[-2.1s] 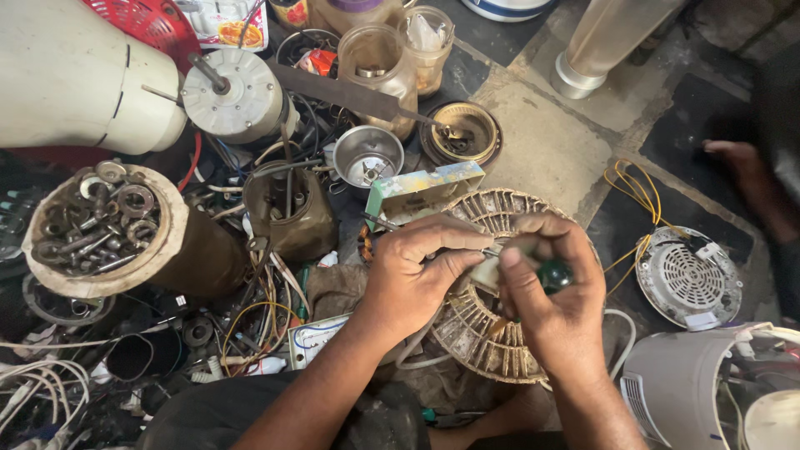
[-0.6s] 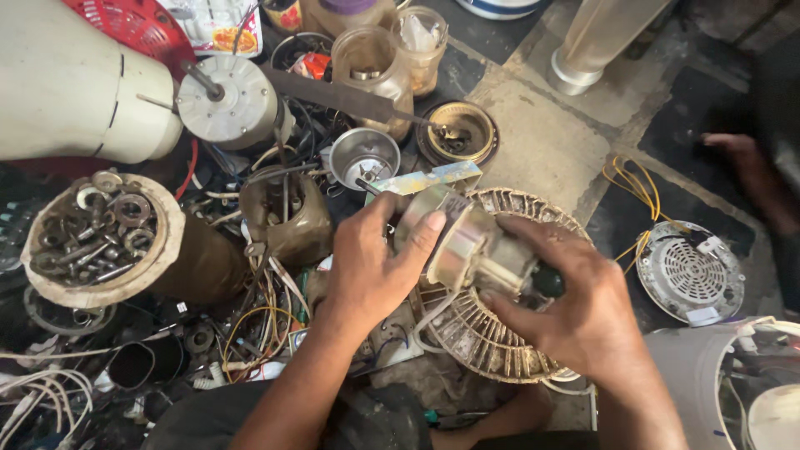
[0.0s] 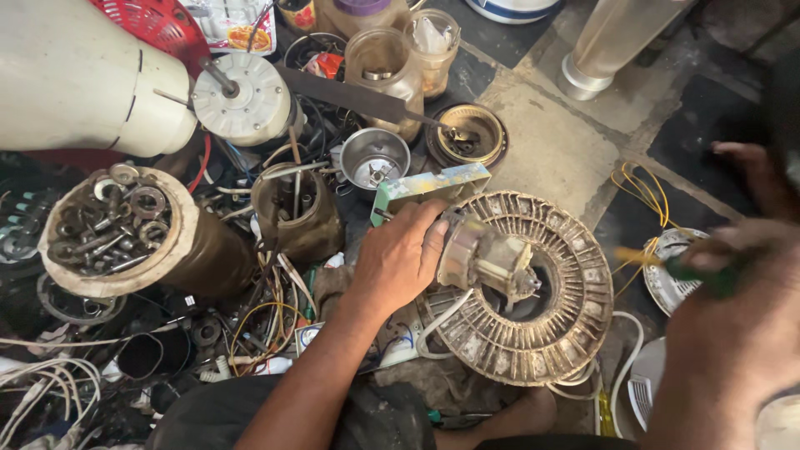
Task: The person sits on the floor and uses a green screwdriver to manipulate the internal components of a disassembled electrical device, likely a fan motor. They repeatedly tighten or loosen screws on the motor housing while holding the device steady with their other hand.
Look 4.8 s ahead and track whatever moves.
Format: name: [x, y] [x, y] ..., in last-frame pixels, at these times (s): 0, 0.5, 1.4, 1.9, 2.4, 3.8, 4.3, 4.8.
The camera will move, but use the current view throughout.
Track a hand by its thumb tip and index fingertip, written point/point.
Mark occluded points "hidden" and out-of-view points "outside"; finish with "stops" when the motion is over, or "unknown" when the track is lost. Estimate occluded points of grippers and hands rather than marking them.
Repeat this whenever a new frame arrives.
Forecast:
green-handled screwdriver: [681, 266] [665, 254] [614, 258] [599, 261] [598, 257] [614, 254] [611, 270] [570, 246]
right hand: [738, 233]/[703, 238] outside/[739, 228] [756, 257]/[696, 258] [739, 256]/[680, 259] [744, 253]/[678, 258] [764, 252]/[700, 254] [764, 271]/[693, 273] [696, 245]/[652, 251]

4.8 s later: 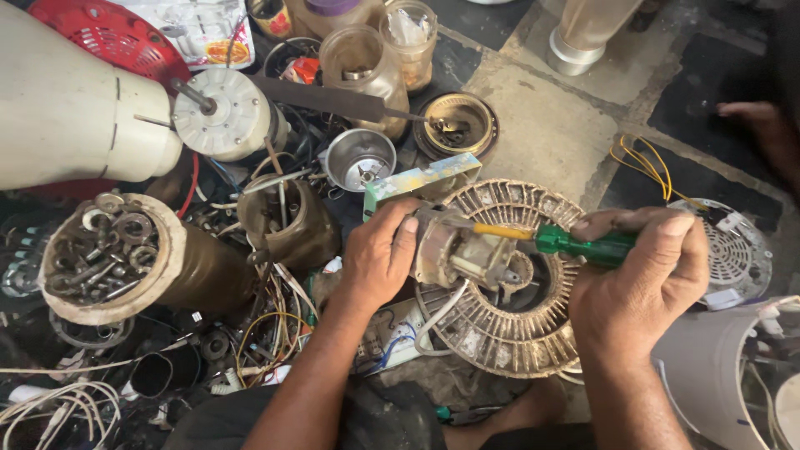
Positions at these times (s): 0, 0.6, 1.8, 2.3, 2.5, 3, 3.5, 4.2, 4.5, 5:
green-handled screwdriver: [550, 239] [550, 241] [512, 247] [542, 240] [550, 225] [551, 235] [552, 233] [550, 223] [551, 232] [558, 239]
right hand: [677, 230]/[634, 238] [671, 221]/[629, 240] [536, 273]/[510, 240] [605, 218]/[593, 210] [618, 199]/[599, 197] [617, 230]/[603, 216] [615, 222]/[604, 213] [601, 239]/[614, 206] [624, 221]/[604, 214] [550, 256]/[545, 222]

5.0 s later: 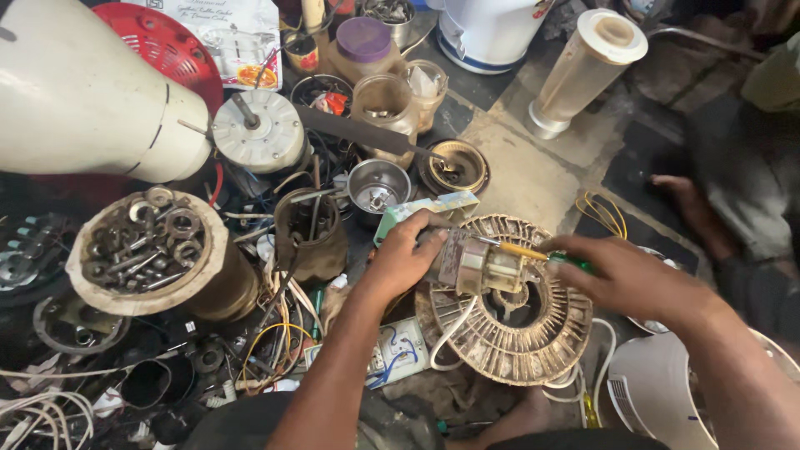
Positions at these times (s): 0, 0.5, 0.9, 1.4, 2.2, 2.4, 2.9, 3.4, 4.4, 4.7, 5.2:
green-handled screwdriver: [555, 260] [528, 240] [528, 240] [625, 255] [502, 228] [532, 227] [521, 244] [529, 237] [544, 314] [538, 306] [498, 366]
left hand: [445, 235]/[444, 225] [445, 234]/[445, 226] [446, 233]/[446, 226] [447, 232]/[444, 225] [447, 227]/[444, 223] [446, 220]/[442, 215] [461, 225]/[465, 219] [467, 228]/[465, 218] [404, 268]/[399, 274] [423, 261]/[417, 256] [443, 240]/[438, 235]
right hand: [551, 272]/[542, 247] [534, 246]/[539, 238] [534, 243]/[526, 229] [518, 248]/[512, 237] [477, 234]/[488, 220] [510, 231]/[517, 225] [492, 237]/[504, 230] [499, 222]/[500, 246] [498, 282]/[509, 254] [504, 261]/[505, 247] [517, 267]/[485, 286]

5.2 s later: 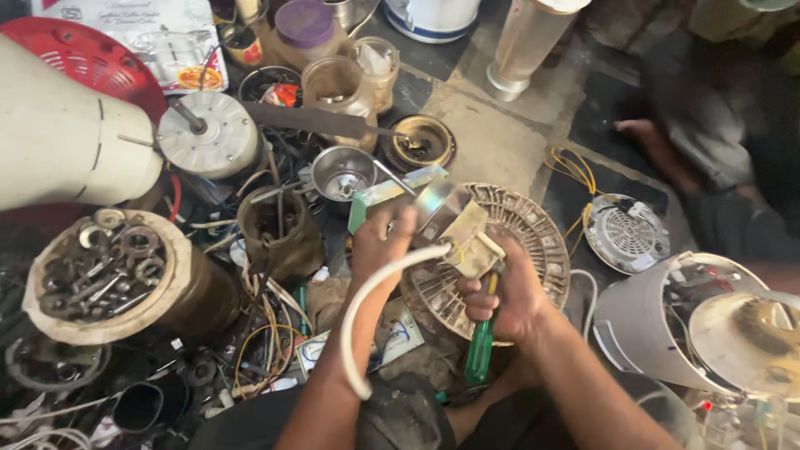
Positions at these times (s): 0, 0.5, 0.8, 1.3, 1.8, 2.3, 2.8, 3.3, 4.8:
green-handled screwdriver: [484, 328] [494, 355] [508, 359] [505, 300] [510, 298] [506, 302] [510, 295] [526, 263] [545, 255]
fan motor with gearbox and white cable: [452, 225] [455, 234] [458, 230] [447, 226] [448, 225] [454, 226] [453, 230] [468, 216] [462, 223]
left hand: [414, 211]/[410, 207] [444, 224]/[421, 219] [430, 215]/[415, 216] [429, 221]/[423, 192] [429, 215]/[419, 203] [431, 214]/[421, 199] [427, 197]/[418, 192] [447, 175]/[449, 165] [428, 251]/[433, 199]
right hand: [492, 229]/[462, 252] [512, 282]/[469, 302] [501, 391]/[495, 365] [502, 317]/[499, 279] [505, 312]/[502, 278] [519, 291]/[491, 283] [524, 299]/[514, 290] [533, 267]/[507, 247] [600, 239]/[591, 230]

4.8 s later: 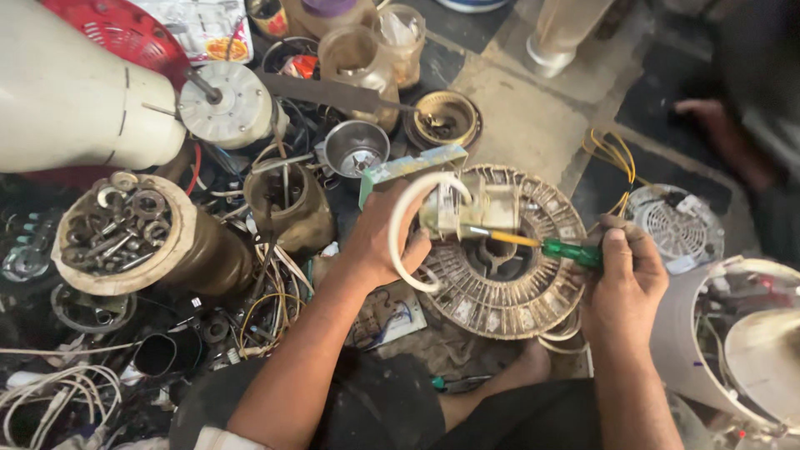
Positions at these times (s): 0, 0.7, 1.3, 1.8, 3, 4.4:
green-handled screwdriver: [552, 247] [547, 251] [538, 279] [538, 276] [534, 284] [597, 316]
fan motor with gearbox and white cable: [460, 209] [454, 213] [462, 221] [456, 223] stops
left hand: [425, 235]/[431, 183] [418, 233]/[426, 224] [420, 230]/[427, 223] [418, 229]/[424, 220] [426, 226]/[423, 215] [420, 232]/[427, 221]
right hand: [614, 234]/[606, 224] [598, 246]/[595, 236] [590, 285]/[587, 275] [582, 295]/[575, 275] [533, 301]/[534, 269] [497, 264]/[496, 248]

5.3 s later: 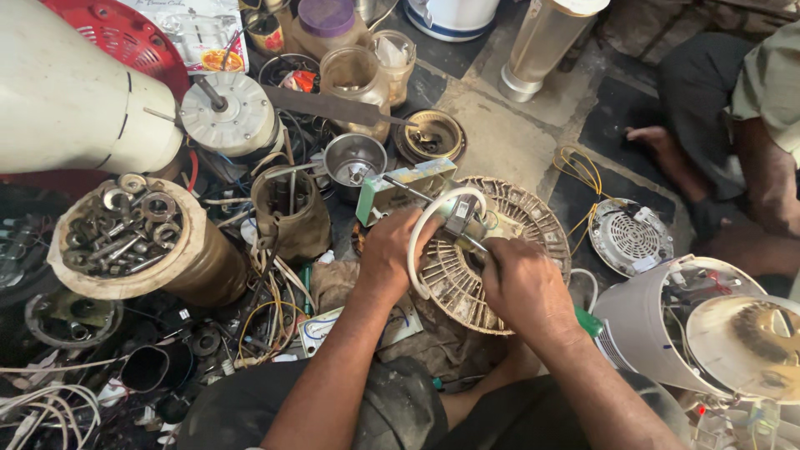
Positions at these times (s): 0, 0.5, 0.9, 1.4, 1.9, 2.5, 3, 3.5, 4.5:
green-handled screwdriver: [584, 320] [581, 312] [577, 319] [546, 298] [540, 299] [530, 369] [610, 405] [601, 402] outside
long metal screw: hidden hidden hidden hidden [469, 245] [483, 295] [505, 368] [503, 389] [420, 420]
left hand: [420, 241]/[436, 218] [421, 242]/[436, 216] [419, 243]/[435, 218] [420, 240]/[436, 221] [423, 236]/[432, 218] [437, 286]/[429, 273] [483, 377]/[484, 369] [487, 401]/[489, 393] [422, 428]/[416, 415]
right hand: [487, 261]/[488, 248] [485, 254]/[491, 242] [493, 253]/[494, 241] [462, 256]/[465, 237] [462, 248]/[468, 240] [509, 310]/[509, 293] [522, 373]/[547, 359] [522, 380]/[537, 361] [474, 382]/[451, 364]

